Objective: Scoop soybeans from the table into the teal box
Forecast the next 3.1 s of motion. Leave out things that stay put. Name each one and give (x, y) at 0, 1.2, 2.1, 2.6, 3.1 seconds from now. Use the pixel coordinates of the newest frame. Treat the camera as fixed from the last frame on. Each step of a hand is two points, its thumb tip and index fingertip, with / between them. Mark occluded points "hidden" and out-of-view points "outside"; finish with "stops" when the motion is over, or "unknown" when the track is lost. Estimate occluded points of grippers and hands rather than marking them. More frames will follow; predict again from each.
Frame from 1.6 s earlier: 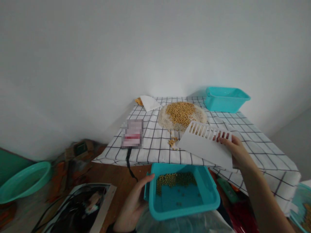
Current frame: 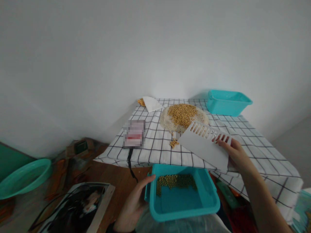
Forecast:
right hand: (217, 141)/(214, 142) (217, 140)/(214, 139) (216, 142)/(211, 140) (215, 143)/(211, 143) (215, 147)/(213, 148)

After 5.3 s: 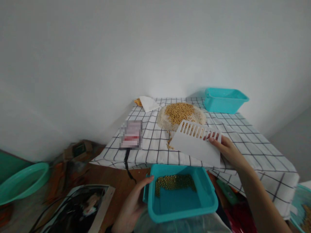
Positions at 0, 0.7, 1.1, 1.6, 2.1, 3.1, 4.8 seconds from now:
white slotted plastic scraper: (197, 142) (205, 137) (201, 138) (199, 139) (197, 140) (194, 147) (197, 140)
teal plastic box with soybeans: (181, 193) (177, 190) (180, 190) (180, 190) (176, 189) (174, 188) hidden
left hand: (152, 178)/(153, 180) (151, 175)/(152, 177) (151, 179)/(152, 179) (152, 177)/(154, 179) (148, 180)/(148, 178) (144, 185)/(144, 179) unknown
right hand: (209, 139)/(204, 139) (216, 136)/(213, 137) (211, 137)/(208, 138) (210, 138)/(206, 139) (208, 138)/(204, 139) (208, 144)/(205, 146) (207, 137)/(205, 138)

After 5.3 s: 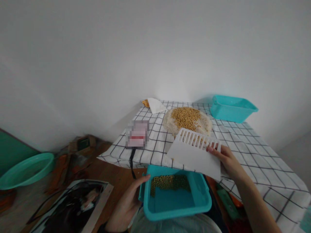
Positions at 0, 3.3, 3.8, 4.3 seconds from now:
teal plastic box with soybeans: (176, 192) hidden (168, 190) (169, 191)

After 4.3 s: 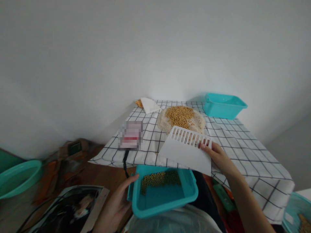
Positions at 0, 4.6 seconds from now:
white slotted plastic scraper: (188, 149) (189, 136)
left hand: (138, 179)/(137, 176) (145, 179)/(147, 176)
right hand: (200, 146)/(195, 146) (202, 139)/(198, 134)

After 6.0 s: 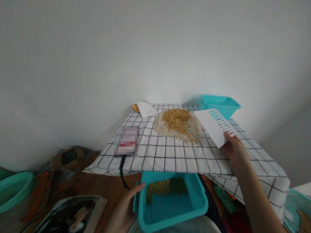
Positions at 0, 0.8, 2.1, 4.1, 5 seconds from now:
white slotted plastic scraper: (215, 126) (206, 132) (201, 135) (199, 137) (196, 138)
teal plastic box with soybeans: (171, 199) (184, 204) (178, 201) stops
left hand: (146, 186)/(144, 187) (153, 187)/(157, 188) (150, 190)/(149, 189) (154, 198)/(151, 192) (150, 188)/(153, 190)
right hand: (224, 133)/(222, 131) (217, 137)/(215, 132) (215, 138)/(211, 133) (212, 139)/(209, 134) (212, 140)/(208, 135)

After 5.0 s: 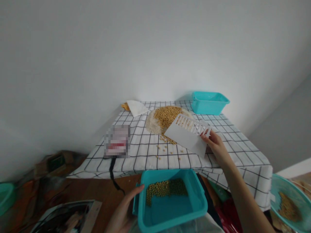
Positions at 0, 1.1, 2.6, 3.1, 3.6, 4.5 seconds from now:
left hand: (142, 188)/(146, 190) (142, 196)/(142, 190) (141, 186)/(144, 191) (143, 194)/(144, 190) (144, 189)/(145, 191) (141, 195)/(143, 190)

